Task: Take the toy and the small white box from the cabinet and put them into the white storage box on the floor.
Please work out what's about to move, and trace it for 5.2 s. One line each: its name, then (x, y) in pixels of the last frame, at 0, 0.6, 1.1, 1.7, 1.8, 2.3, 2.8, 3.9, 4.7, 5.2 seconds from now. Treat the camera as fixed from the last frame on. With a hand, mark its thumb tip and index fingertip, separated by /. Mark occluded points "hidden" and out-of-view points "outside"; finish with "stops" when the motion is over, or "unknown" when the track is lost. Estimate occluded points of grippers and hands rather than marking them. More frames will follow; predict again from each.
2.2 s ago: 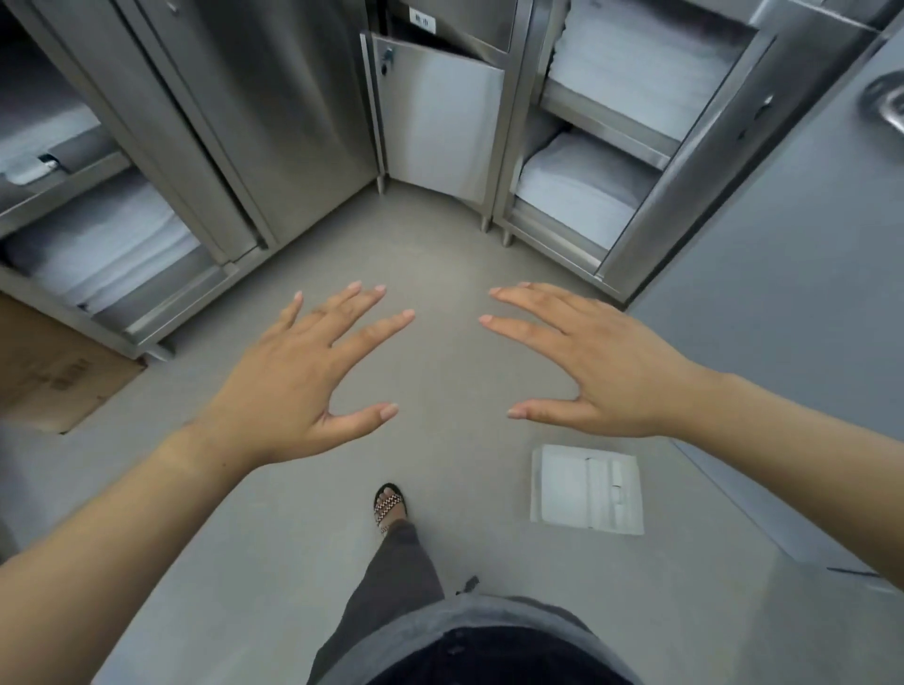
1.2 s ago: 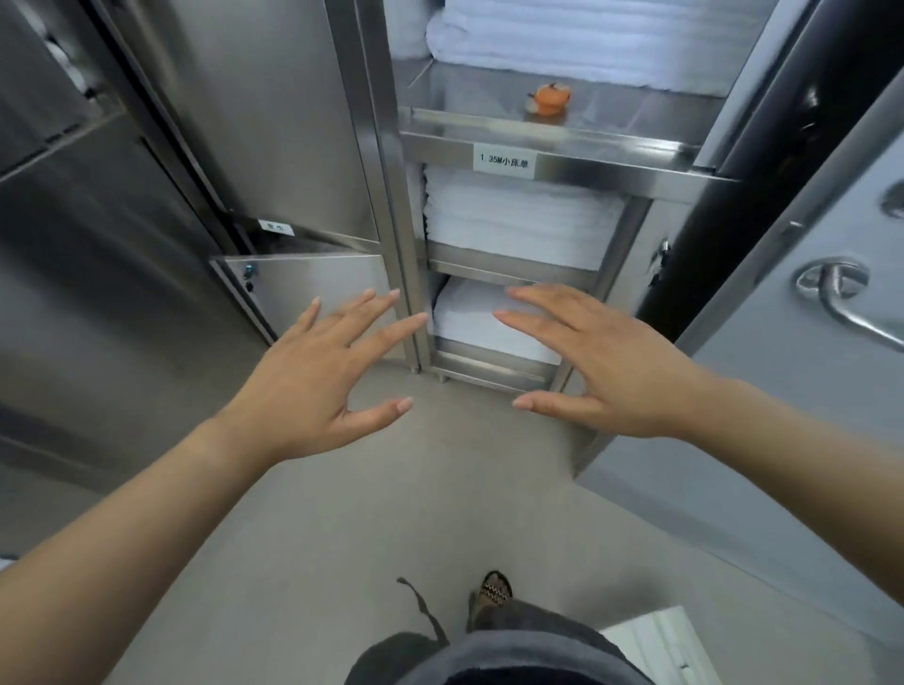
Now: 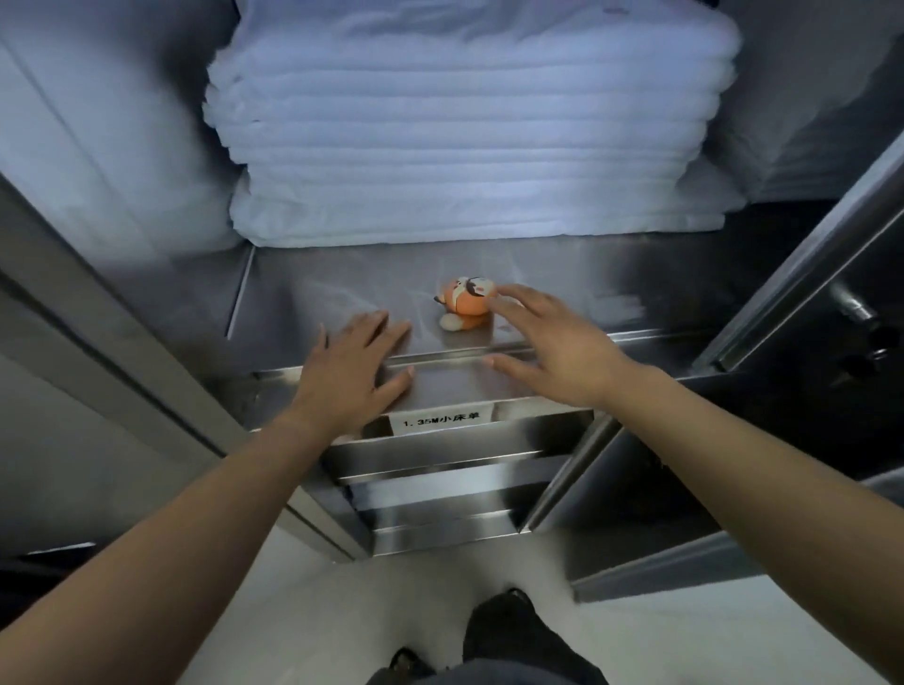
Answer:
orange fox plush toy: (468, 301) (468, 311) (495, 313) (651, 161) (696, 99) outside outside outside (822, 169) (663, 563)
small white box-shaped charger: hidden hidden hidden outside outside outside outside outside (536, 158) (528, 520)
left hand: (411, 367)/(405, 319) (404, 349)/(399, 311) (404, 344)/(403, 310) (437, 202)/(452, 106) (465, 172)/(475, 63) unknown
right hand: (487, 356)/(487, 298) (451, 317)/(444, 294) (473, 320)/(468, 291) (593, 171)/(599, 112) (634, 110)/(639, 44) unknown

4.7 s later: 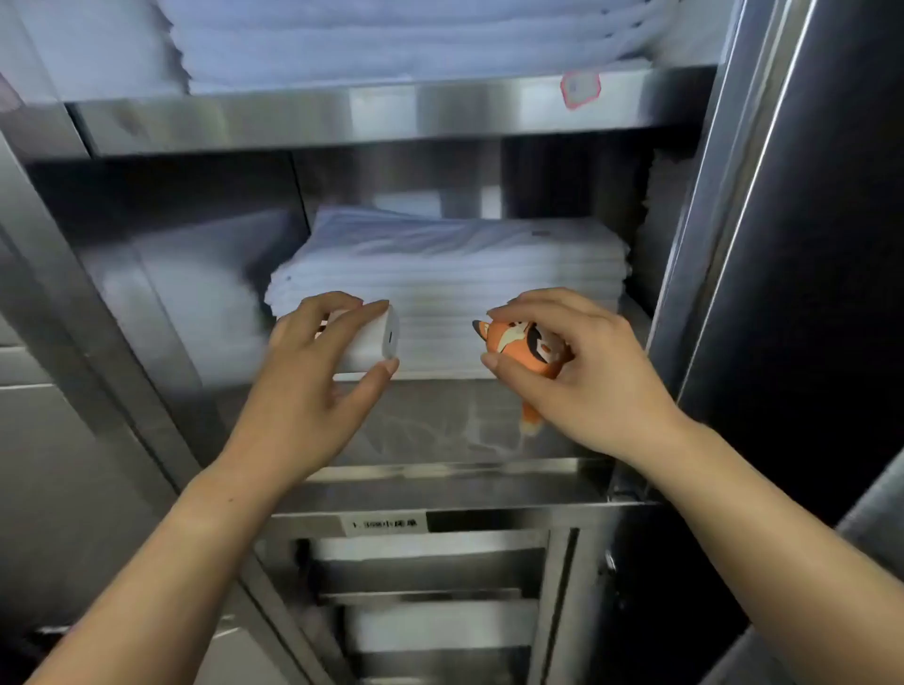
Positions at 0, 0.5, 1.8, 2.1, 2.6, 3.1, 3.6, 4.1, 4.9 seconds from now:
orange fox plush toy: (523, 347) (523, 672) hidden hidden hidden outside outside outside outside
small white box-shaped charger: (367, 340) (421, 617) hidden hidden outside outside outside outside outside
left hand: (394, 365)/(391, 307) (432, 642)/(445, 588) unknown
right hand: (485, 362)/(487, 323) (488, 676)/(510, 622) unknown

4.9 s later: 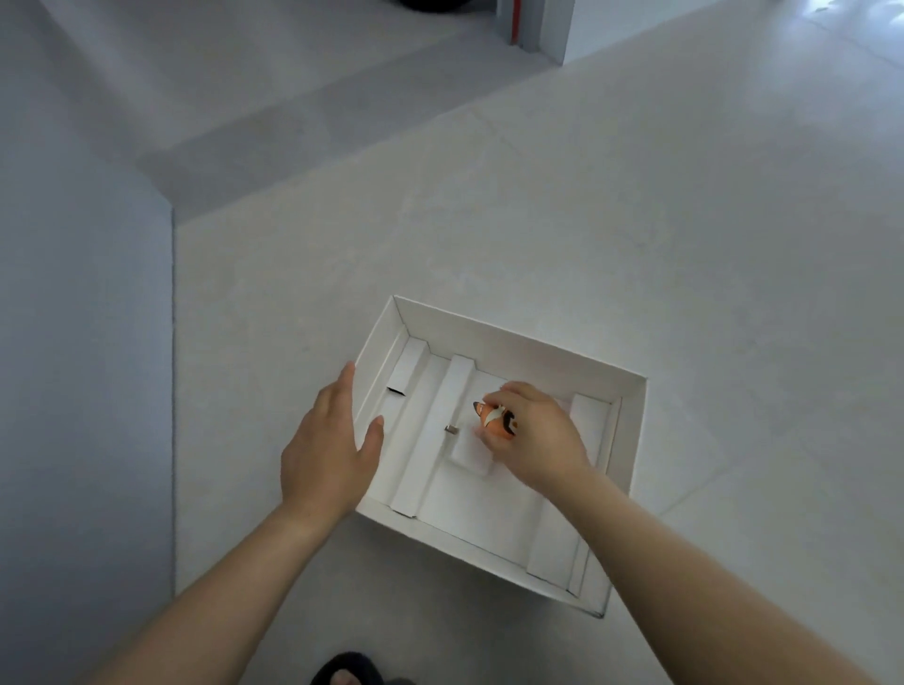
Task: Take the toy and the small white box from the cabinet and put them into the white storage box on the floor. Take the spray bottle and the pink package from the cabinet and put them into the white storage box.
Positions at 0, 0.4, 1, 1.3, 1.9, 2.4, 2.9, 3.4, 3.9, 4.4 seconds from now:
orange fox plush toy: (499, 421) (531, 424) (531, 424) (531, 424) hidden hidden hidden hidden hidden hidden
left hand: (377, 413)/(345, 361) (386, 372)/(348, 307) unknown
right hand: (479, 428)/(484, 404) (508, 396)/(513, 353) unknown

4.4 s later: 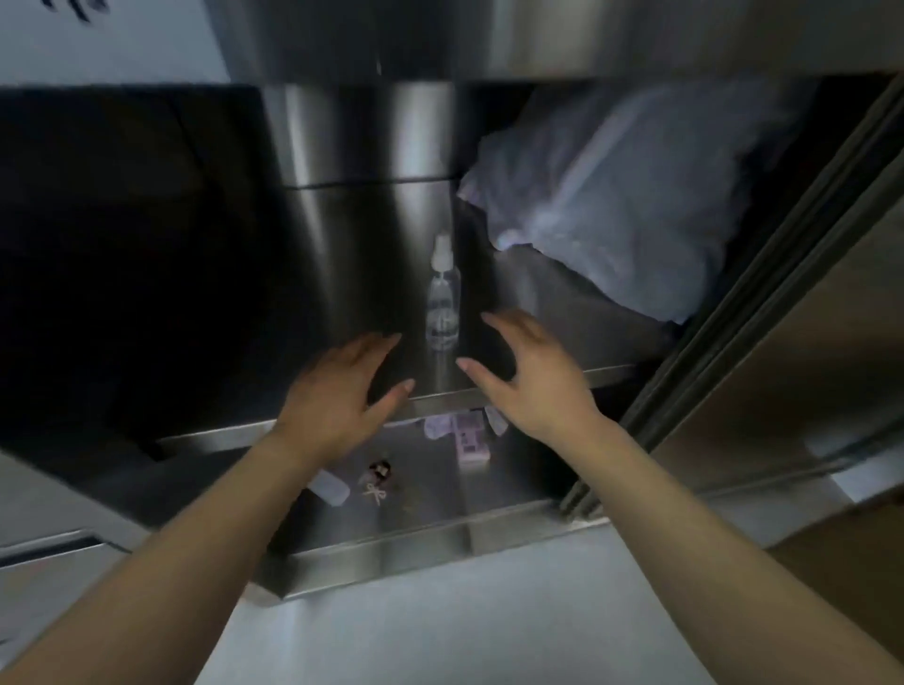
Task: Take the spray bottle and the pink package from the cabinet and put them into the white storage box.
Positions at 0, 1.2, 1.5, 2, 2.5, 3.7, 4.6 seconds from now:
clear spray bottle: (444, 297) (514, 394) (516, 461) (513, 479) (515, 480) (511, 509) hidden
pink tissue package: (472, 438) (472, 438) (472, 438) (472, 438) (472, 438) (448, 514) outside
left hand: (410, 381)/(396, 335) (436, 429)/(432, 388) (452, 487)/(451, 445) (478, 484)/(472, 455) (471, 489)/(468, 457) (460, 519)/(450, 479) outside
right hand: (462, 360)/(481, 316) (497, 422)/(539, 363) (507, 481)/(526, 434) (505, 492)/(521, 460) (507, 496)/(522, 460) (507, 530)/(514, 484) unknown

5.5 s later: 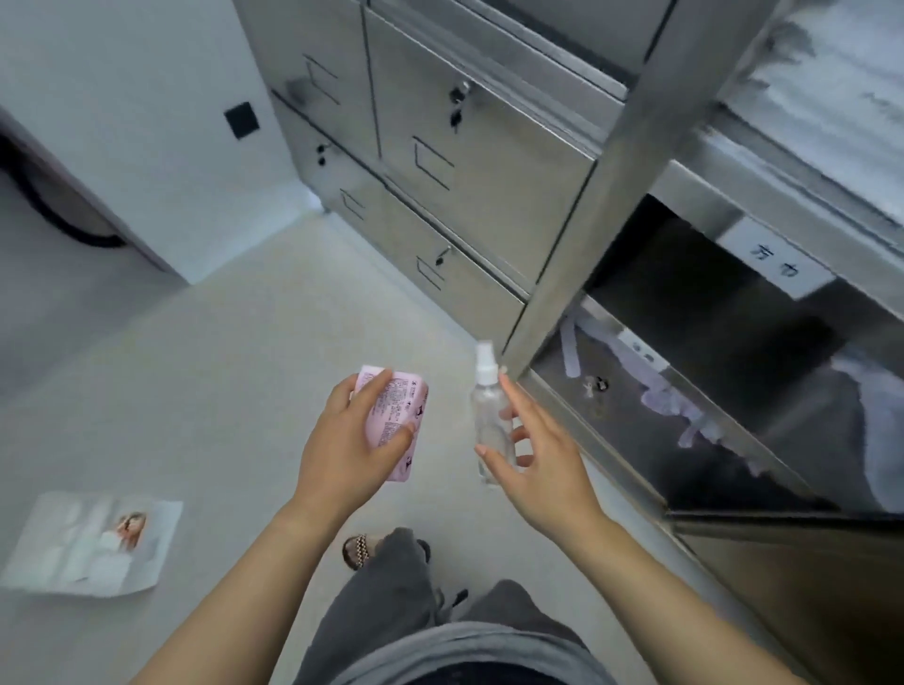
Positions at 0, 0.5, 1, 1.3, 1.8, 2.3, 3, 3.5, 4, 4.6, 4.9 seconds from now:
clear spray bottle: (492, 417) (154, 382) outside outside outside outside outside (70, 552) (96, 528) stops
pink tissue package: (394, 418) outside outside outside outside outside outside (67, 552) stops
left hand: (409, 420)/(387, 366) (19, 474)/outside outside outside outside outside outside (79, 547)/(68, 580) (84, 553)/(70, 585) (86, 545)/(75, 577) (81, 546)/(72, 578)
right hand: (478, 441)/(503, 370) (111, 417)/(51, 349) outside outside outside outside outside (71, 540)/(41, 570) (30, 545)/outside (41, 525)/(5, 548) (36, 529)/(2, 551)

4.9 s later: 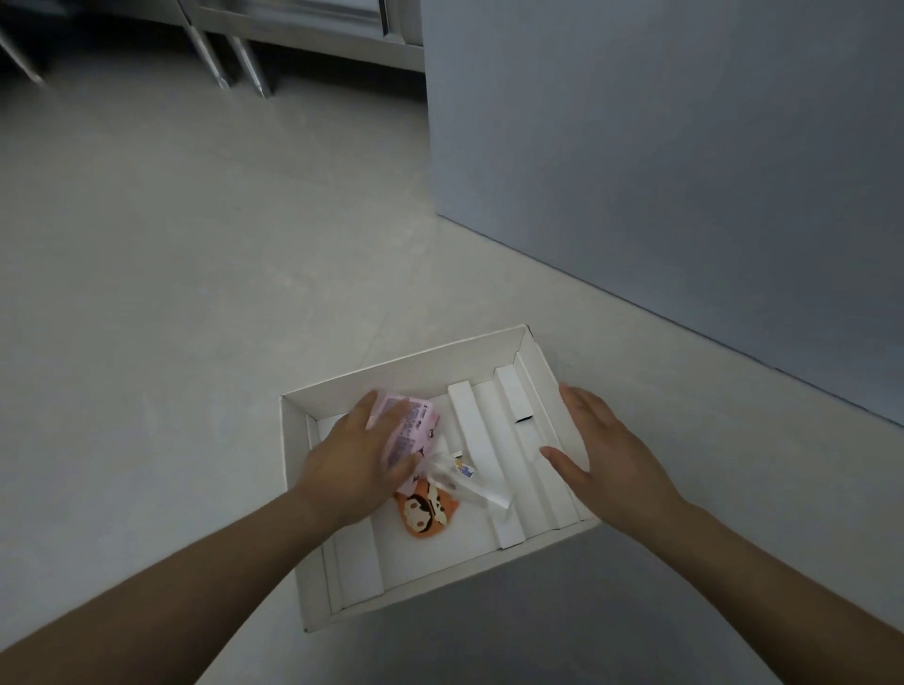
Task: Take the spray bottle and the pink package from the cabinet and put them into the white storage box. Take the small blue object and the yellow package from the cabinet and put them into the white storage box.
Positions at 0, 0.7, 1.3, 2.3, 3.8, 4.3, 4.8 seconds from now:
pink tissue package: (410, 431) (138, 315) (138, 315) hidden hidden hidden hidden

